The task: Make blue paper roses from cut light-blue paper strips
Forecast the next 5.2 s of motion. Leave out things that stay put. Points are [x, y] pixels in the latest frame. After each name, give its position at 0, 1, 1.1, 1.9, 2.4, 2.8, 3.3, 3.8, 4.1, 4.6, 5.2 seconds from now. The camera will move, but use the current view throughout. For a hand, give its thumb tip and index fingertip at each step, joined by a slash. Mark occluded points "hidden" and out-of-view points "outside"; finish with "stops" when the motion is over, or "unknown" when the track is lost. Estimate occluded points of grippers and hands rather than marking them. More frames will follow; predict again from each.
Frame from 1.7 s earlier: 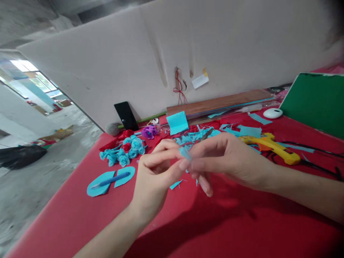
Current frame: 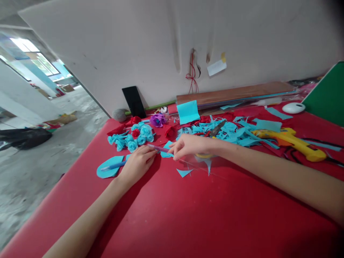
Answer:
light-blue paper rosebud on wire stem: hidden hidden hidden hidden hidden [179, 115] hidden [297, 128] [292, 138] [267, 129] [264, 118]
light-blue paper petal: hidden hidden hidden [148, 143] [155, 155] [164, 143] [232, 132] [254, 97] [257, 131] [264, 122] [261, 119]
purple pen: [160, 149] [162, 149] [162, 149] [160, 151] [163, 151] [170, 150] stops
left hand: [158, 158]/[159, 153] [157, 150]/[155, 147] [156, 150]/[155, 147] [148, 141]/[148, 139] [156, 154]/[156, 154] [160, 145]/[157, 146] [202, 142]/[242, 135] unknown
right hand: [175, 161]/[177, 164] [176, 161]/[182, 161] [177, 161]/[182, 161] [174, 159]/[178, 160] [175, 159]/[177, 161] [181, 124]/[177, 135] unknown

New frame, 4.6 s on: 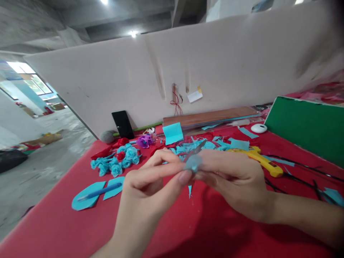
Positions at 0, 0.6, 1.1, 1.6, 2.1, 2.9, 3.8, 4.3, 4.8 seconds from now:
light-blue paper rosebud on wire stem: [195, 166] [194, 158] [193, 155] [189, 172] [187, 175] [184, 167] [183, 165] [188, 179] [191, 191]
light-blue paper petal: [193, 161] [192, 159] [191, 155] [184, 174] [185, 175] [183, 168] [182, 165] [187, 181] hidden
left hand: [188, 173]/[196, 171] [193, 172]/[197, 169] [182, 170]/[194, 164] [185, 177]/[190, 179] [186, 182]/[193, 180] [184, 169]/[184, 188] [182, 170]/[185, 174] [180, 179]/[185, 172] [193, 198]/[196, 198]
right hand: [194, 175]/[189, 187] [193, 168]/[184, 161] [193, 165]/[188, 165] [191, 181]/[188, 188] [188, 186]/[184, 189] [184, 181]/[181, 182] [188, 174]/[180, 177] [187, 185]/[179, 190] [193, 186]/[182, 186]

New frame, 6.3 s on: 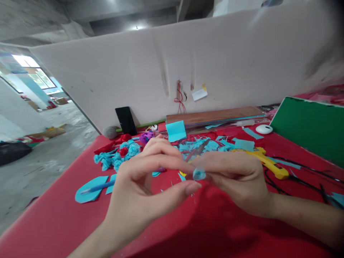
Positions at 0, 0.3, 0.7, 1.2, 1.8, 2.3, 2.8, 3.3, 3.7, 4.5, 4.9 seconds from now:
light-blue paper rosebud on wire stem: [199, 174] [198, 174] [197, 176] [194, 180] [194, 186] [192, 190] [195, 200] [198, 202] [196, 191] [203, 186] [194, 182]
left hand: [198, 184]/[200, 179] [182, 169]/[194, 178] [177, 175]/[186, 183] [178, 183]/[191, 184] [178, 185]/[185, 188] [178, 188]/[185, 196] [176, 192]/[186, 206] [177, 189]/[185, 207] [188, 191]/[194, 197] [182, 175]/[193, 184] [192, 188]/[201, 183]
right hand: [200, 174]/[189, 177] [200, 173]/[187, 176] [199, 174]/[188, 178] [199, 177]/[190, 183] [197, 185]/[192, 193] [195, 192]/[193, 204] [198, 200]/[198, 213] [203, 194]/[197, 207] [209, 186]/[206, 197] [213, 177]/[206, 187] [204, 180]/[204, 191]

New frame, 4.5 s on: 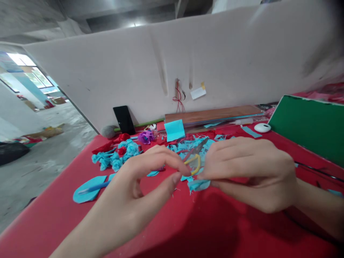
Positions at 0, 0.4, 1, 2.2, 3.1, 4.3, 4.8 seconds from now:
light-blue paper rosebud on wire stem: [199, 185] [190, 182] [189, 180] [183, 181] [180, 179] [181, 199] [188, 212]
left hand: [179, 174]/[189, 183] [188, 187]/[197, 182] [183, 185]/[193, 181] [187, 181]/[190, 187] [195, 187]/[188, 185] [204, 215]/[184, 207] [204, 227]/[188, 216]
right hand: [210, 176]/[203, 186] [201, 179]/[201, 190] [201, 184]/[205, 196] [194, 189]/[194, 205] [191, 183]/[211, 212] [196, 212]/[199, 224] [196, 218]/[192, 237]

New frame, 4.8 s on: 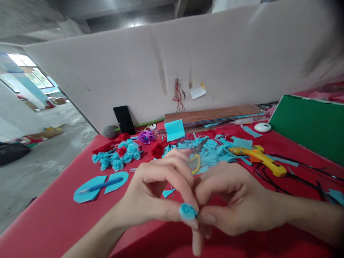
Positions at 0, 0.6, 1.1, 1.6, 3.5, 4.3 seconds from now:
light-blue paper rosebud on wire stem: [188, 211] [204, 197] [208, 203] [210, 204] [205, 195] [180, 173]
left hand: [203, 227]/[187, 216] [204, 202]/[206, 192] [213, 213]/[216, 199] [210, 211]/[215, 204] [181, 179]/[204, 184] [140, 174]/[140, 174]
right hand: [195, 218]/[192, 237] [202, 192]/[198, 194] [208, 197]/[199, 197] [201, 194]/[197, 198] [204, 187]/[195, 185] [182, 167]/[181, 177]

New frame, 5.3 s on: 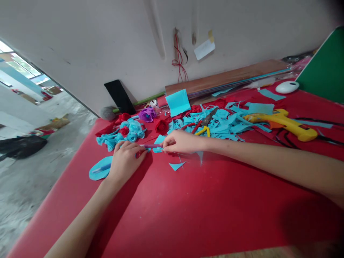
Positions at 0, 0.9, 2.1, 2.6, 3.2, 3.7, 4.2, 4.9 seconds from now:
light-blue paper rosebud on wire stem: hidden hidden hidden hidden [135, 139] hidden hidden [191, 129]
light-blue paper petal: hidden hidden [138, 145] [136, 146] [127, 138] hidden [170, 126] [180, 118]
purple pen: [151, 146] [151, 145] [150, 147] [149, 148] [119, 146] stops
left hand: [147, 151]/[144, 150] [143, 145]/[141, 146] [138, 144]/[137, 142] [137, 143]/[135, 141] [118, 138]/[109, 139] unknown

